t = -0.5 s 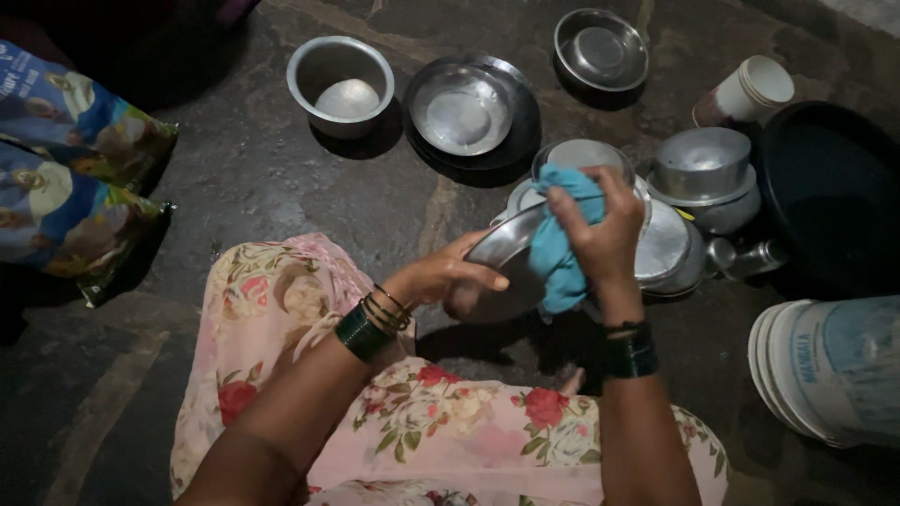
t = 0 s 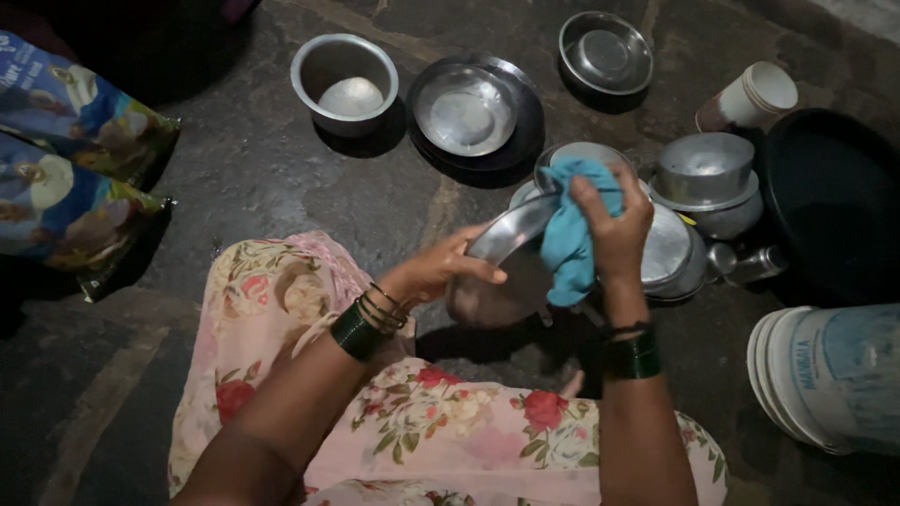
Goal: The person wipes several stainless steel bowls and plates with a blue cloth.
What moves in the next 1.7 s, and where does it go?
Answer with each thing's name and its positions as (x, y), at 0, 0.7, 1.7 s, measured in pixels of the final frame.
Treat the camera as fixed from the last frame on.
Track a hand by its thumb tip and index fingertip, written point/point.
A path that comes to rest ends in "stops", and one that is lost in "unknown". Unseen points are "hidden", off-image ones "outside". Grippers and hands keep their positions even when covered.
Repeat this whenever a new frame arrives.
shallow stainless steel plate: (515, 256) (498, 202) (532, 135)
blue cloth: (575, 229) (485, 231) (556, 233)
left hand: (497, 279)/(520, 233) (445, 185)/(467, 177) (526, 186)/(528, 138)
right hand: (579, 181)/(582, 182) (475, 227)/(489, 183) (565, 200)/(563, 198)

